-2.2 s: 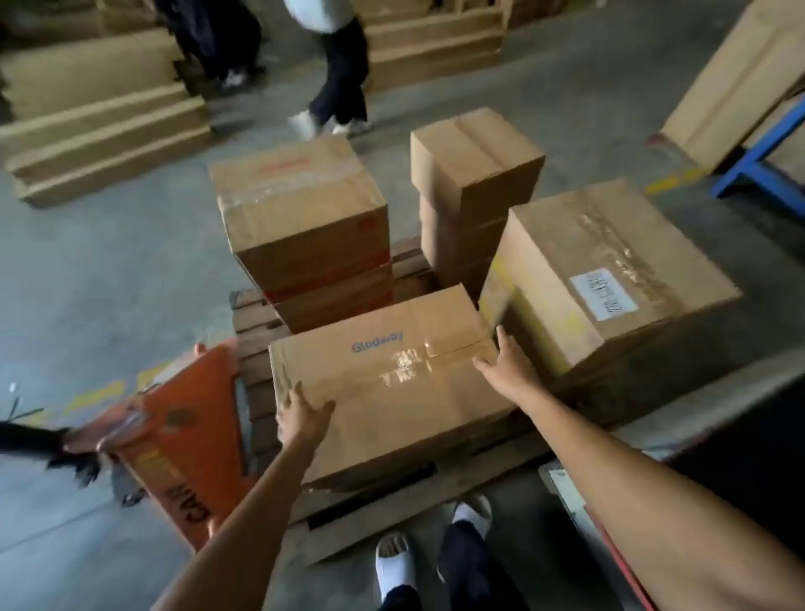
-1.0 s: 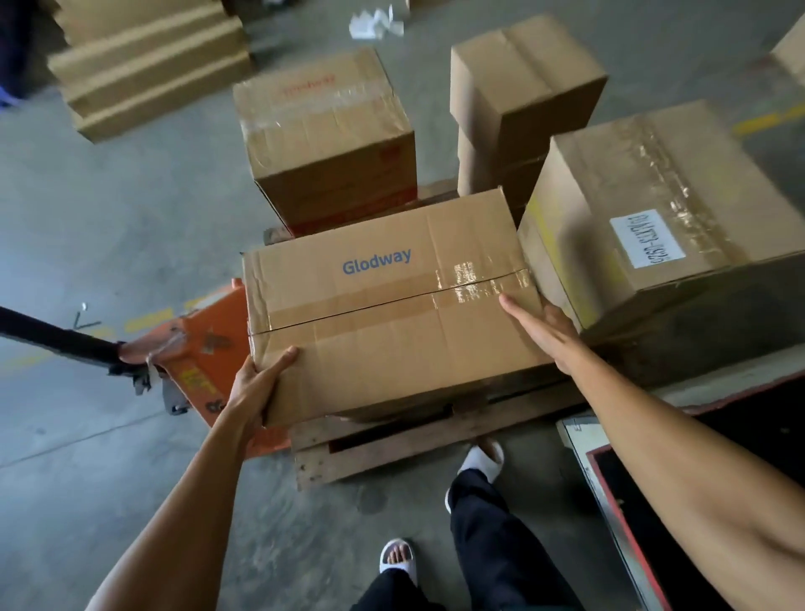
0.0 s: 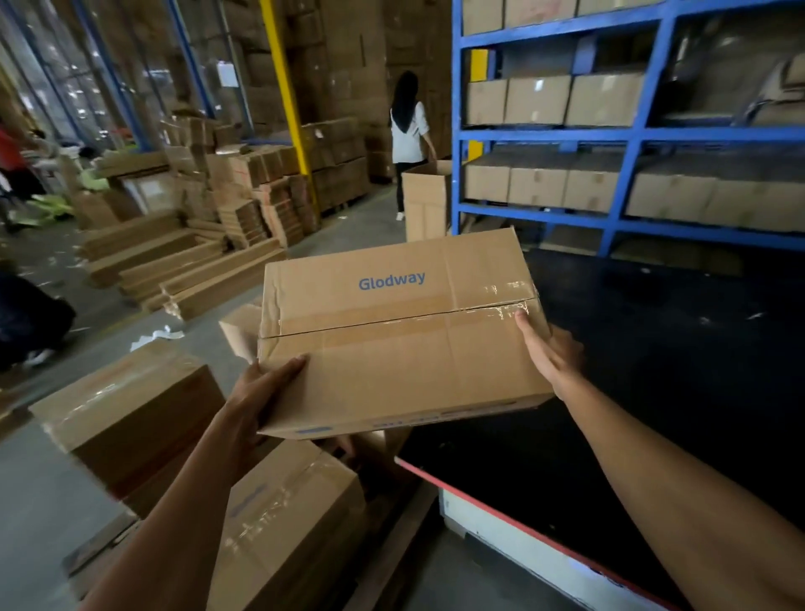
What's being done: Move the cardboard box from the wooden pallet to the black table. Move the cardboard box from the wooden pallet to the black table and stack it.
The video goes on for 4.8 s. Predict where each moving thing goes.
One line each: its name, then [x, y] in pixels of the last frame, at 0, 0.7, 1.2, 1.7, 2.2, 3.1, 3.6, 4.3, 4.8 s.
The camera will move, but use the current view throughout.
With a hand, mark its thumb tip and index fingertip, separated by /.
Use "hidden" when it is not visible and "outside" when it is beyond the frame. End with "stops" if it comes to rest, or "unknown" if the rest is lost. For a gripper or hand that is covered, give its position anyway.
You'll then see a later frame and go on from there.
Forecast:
Glodway cardboard box with brown stripe: [402, 333] [616, 310] [626, 286] [612, 283] [613, 285] [610, 314] stops
Glodway cardboard box with yellow stripe: [287, 529] [287, 529] [287, 529] [287, 529] [287, 529] [287, 529] [287, 529] [287, 529] [261, 514]
left hand: [307, 355]/[291, 361] [514, 313]/[508, 313] [548, 288]/[539, 292] [538, 280]/[536, 284] [528, 288]/[527, 291] [532, 322]/[534, 324] [412, 411]/[418, 406] [191, 575]/[184, 578] [219, 582]/[201, 606]
right hand: [521, 307]/[527, 334] [746, 316]/[735, 351] [728, 299]/[725, 327] [708, 306]/[709, 316] [703, 321]/[709, 334] [646, 345]/[661, 347] [477, 386]/[477, 381] [296, 468]/[306, 443] [315, 468]/[340, 450]

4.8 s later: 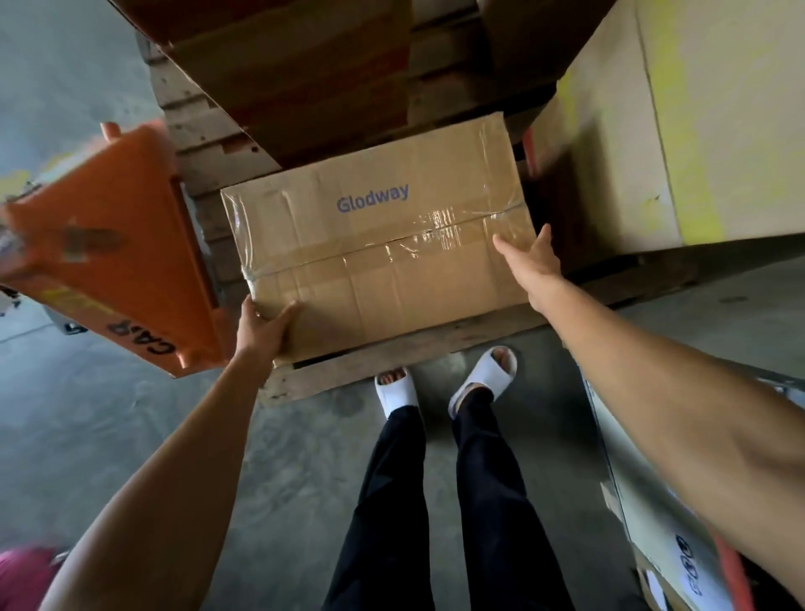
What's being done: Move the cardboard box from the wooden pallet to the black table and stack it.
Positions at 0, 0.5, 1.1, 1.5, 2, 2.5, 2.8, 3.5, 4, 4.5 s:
Glodway cardboard box with yellow stripe: [381, 239] [380, 247] [426, 249] hidden hidden hidden hidden hidden hidden hidden
left hand: [300, 304]/[275, 301] [284, 316]/[276, 316] [79, 370]/[120, 310] unknown
right hand: [495, 237]/[548, 225] [511, 254]/[521, 276] outside/[754, 374] unknown

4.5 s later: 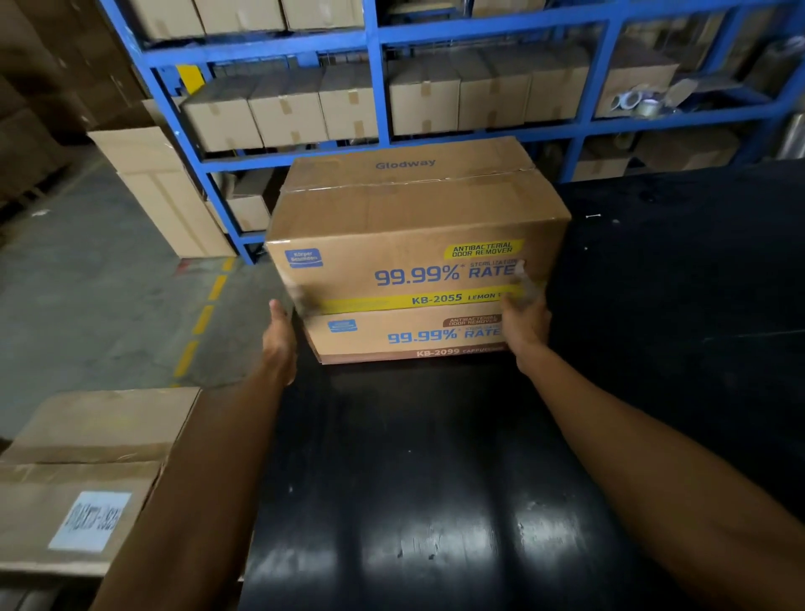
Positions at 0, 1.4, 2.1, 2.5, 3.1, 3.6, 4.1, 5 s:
Glodway cardboard box with green stripe: outside outside outside outside outside hidden outside [423, 87]
left hand: [279, 300]/[302, 315] outside outside outside unknown
right hand: [502, 292]/[530, 286] outside outside outside outside outside [308, 288]/[375, 261] [615, 63]/[602, 93]

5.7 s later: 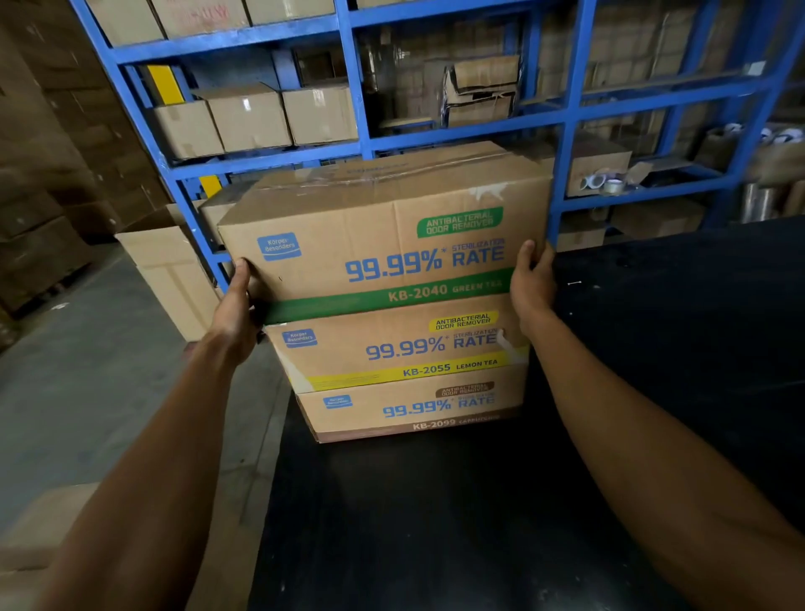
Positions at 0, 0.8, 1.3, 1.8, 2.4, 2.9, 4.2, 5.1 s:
Glodway cardboard box with green stripe: [387, 236] [393, 231] [410, 229] stops
left hand: [247, 260]/[267, 273] [269, 306]/[274, 313] outside/[121, 576] outside unknown
right hand: [530, 242]/[539, 239] [504, 304]/[535, 286] [281, 497]/[288, 491] outside outside outside outside outside

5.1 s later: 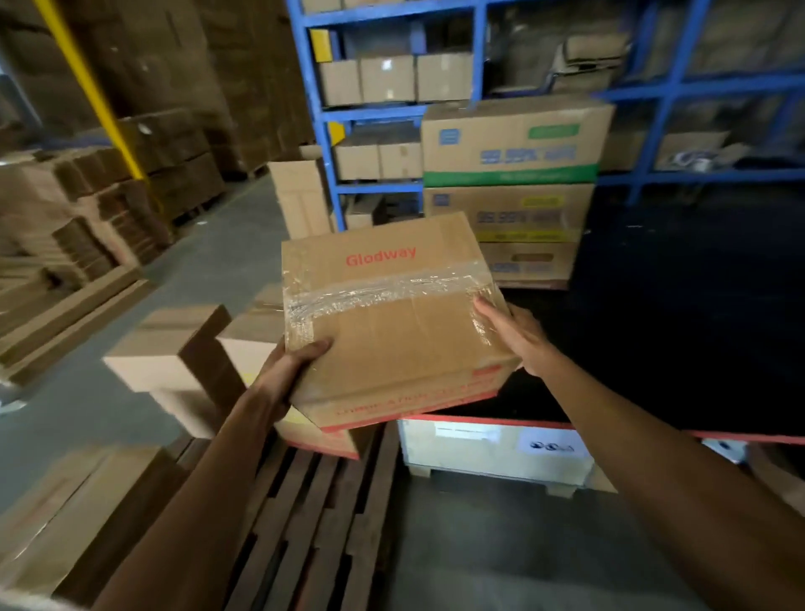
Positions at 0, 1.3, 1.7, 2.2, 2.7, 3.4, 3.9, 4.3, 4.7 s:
red-printed Glodway cardboard box: [396, 321] [703, 255] [667, 243] [666, 235] stops
left hand: [332, 343]/[324, 331] [669, 243]/[657, 245] [633, 228]/[625, 237] [625, 235]/[623, 239] [628, 229]/[620, 233] [653, 242]/[640, 244] [574, 327]/[567, 323] [398, 465]/[385, 455] [222, 537]/[213, 531]
right hand: [476, 295]/[477, 309] [791, 239]/[784, 248] [742, 222]/[733, 228] [750, 231]/[739, 243] [750, 227]/[742, 238] [718, 252]/[719, 249] [618, 288]/[605, 287] [443, 379]/[433, 376] [290, 431]/[285, 427]

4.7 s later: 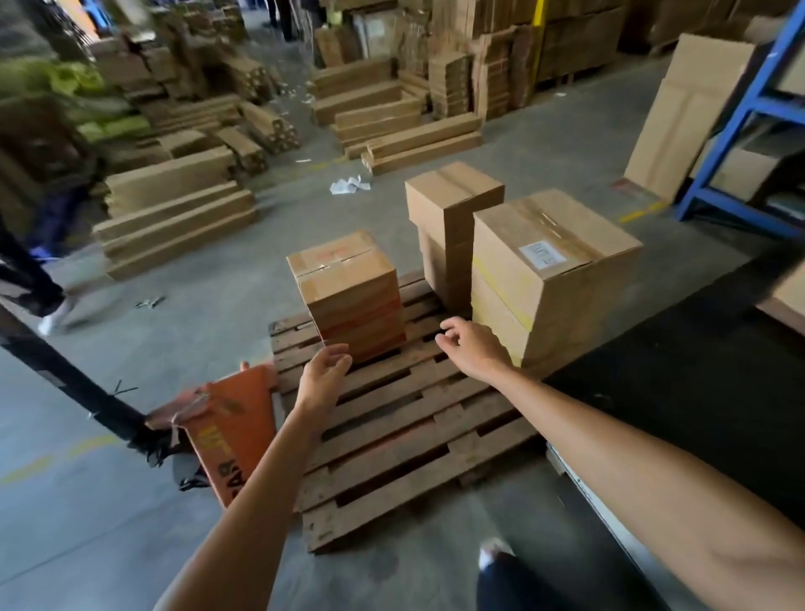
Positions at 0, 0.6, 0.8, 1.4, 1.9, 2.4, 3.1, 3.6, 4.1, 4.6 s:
red-printed Glodway cardboard box: [343, 283] [343, 283] [343, 283] [346, 289] [350, 269] [373, 214] [660, 300] outside outside hidden
left hand: [347, 358]/[349, 349] [305, 268]/[306, 267] [305, 261]/[299, 259] [316, 284]/[311, 289] [316, 256]/[311, 275] [317, 213]/[316, 222] [561, 254]/[564, 255] outside outside unknown
right hand: [438, 332]/[441, 324] [387, 247]/[394, 245] [369, 234]/[379, 227] [368, 254]/[394, 270] [376, 245]/[383, 250] [410, 193]/[416, 208] [788, 357]/[781, 382] outside unknown

